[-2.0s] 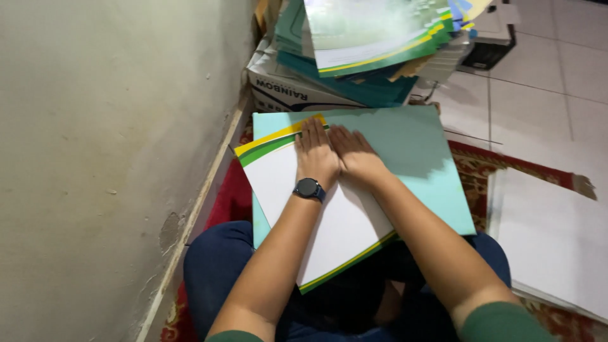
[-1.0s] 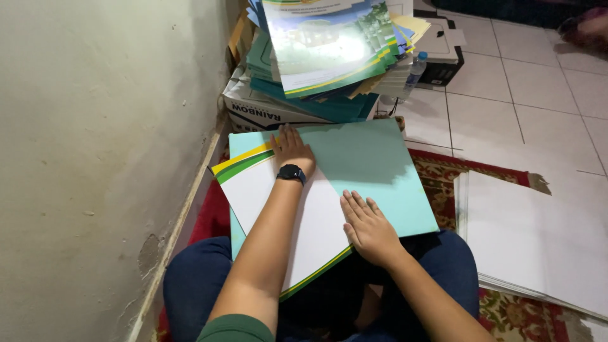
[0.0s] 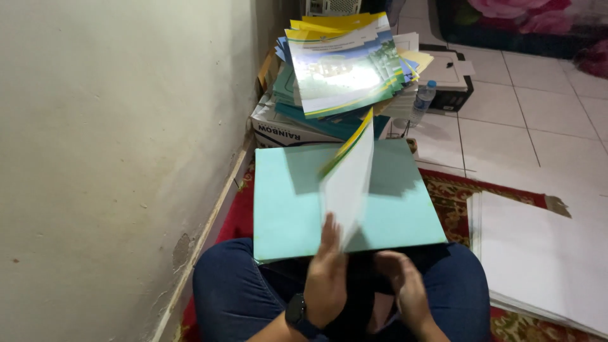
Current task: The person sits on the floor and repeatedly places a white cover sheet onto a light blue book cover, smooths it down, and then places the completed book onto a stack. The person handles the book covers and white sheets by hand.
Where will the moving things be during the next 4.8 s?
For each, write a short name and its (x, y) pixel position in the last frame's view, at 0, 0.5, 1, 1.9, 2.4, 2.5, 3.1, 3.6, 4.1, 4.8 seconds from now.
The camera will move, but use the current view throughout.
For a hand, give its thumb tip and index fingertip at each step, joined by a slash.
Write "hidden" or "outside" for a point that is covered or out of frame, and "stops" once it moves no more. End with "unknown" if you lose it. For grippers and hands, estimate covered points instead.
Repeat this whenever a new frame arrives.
printed cover sheet with green and yellow trim: (348, 182) (373, 226) (399, 209) (345, 71) stops
left hand: (342, 255)/(338, 225) (357, 277)/(368, 300) (399, 282)/(389, 317) (340, 227)/(341, 229) (329, 219)/(337, 193) (315, 209)/(325, 197) (362, 220)/(364, 197) (370, 226)/(362, 204) stops
right hand: (404, 260)/(383, 256) (424, 269)/(399, 269) (423, 284)/(404, 305) (345, 152)/(346, 140) (345, 241)/(340, 218) (341, 265)/(334, 217) (405, 249)/(380, 242) (483, 257)/(482, 252) (478, 263)/(486, 264) (477, 267)/(493, 264)

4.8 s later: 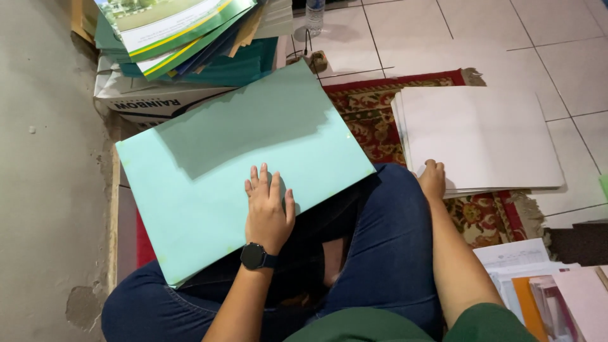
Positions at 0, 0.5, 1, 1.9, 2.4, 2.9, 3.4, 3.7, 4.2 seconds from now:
printed cover sheet with green and yellow trim: (478, 138) (494, 135) (343, 177) (274, 165) (219, 193) (219, 197) stops
left hand: (290, 192)/(277, 174) (289, 192)/(277, 175) (267, 202)/(274, 202) (164, 219)/(142, 201) (160, 217)/(136, 203) (159, 229)/(133, 212) (248, 174)/(238, 154) (234, 153)/(224, 130) (219, 159)/(196, 135)
right hand: (414, 174)/(427, 165) (446, 155)/(445, 156) (295, 271)/(293, 261) (385, 162)/(381, 162) (284, 238)/(282, 206) (298, 223)/(286, 198) (280, 207)/(272, 179) (280, 206)/(270, 178) (263, 195)/(255, 168)

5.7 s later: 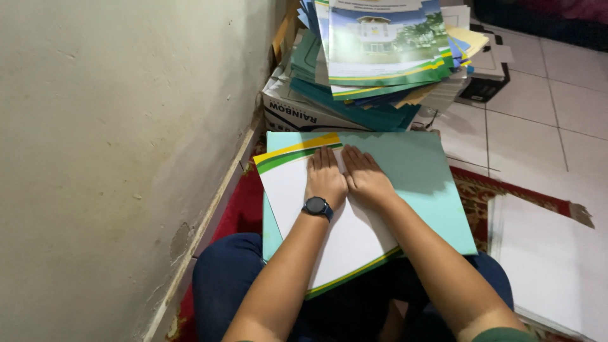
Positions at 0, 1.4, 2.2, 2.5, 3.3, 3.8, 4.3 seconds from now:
printed cover sheet with green and yellow trim: (325, 211) (314, 208) (312, 205) (317, 206) (309, 209) (313, 208) (322, 205)
left hand: (340, 172)/(330, 148) (344, 164)/(339, 142) (339, 183)/(331, 160) (336, 180)/(329, 156) (343, 151)/(334, 136) (346, 162)/(338, 142) (343, 181)/(336, 157)
right hand: (345, 175)/(344, 152) (360, 216)/(364, 191) (354, 208)/(356, 183) (334, 162)/(333, 140) (366, 232)/(371, 206) (367, 232)/(371, 205) (344, 177)/(345, 154)

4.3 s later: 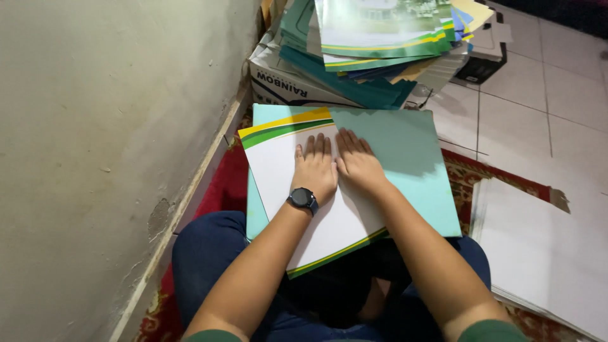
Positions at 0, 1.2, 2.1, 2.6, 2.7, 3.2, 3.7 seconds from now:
left hand: (334, 165)/(328, 139) (334, 164)/(328, 139) (333, 163)/(329, 138) (337, 164)/(337, 143) (348, 174)/(357, 156) (356, 184)/(366, 179) (377, 187)/(368, 181)
right hand: (336, 160)/(338, 136) (374, 230)/(382, 222) (368, 214)/(379, 208) (364, 204)/(369, 213) (365, 203)/(373, 208) (376, 205)/(384, 200) (378, 202)/(385, 199)

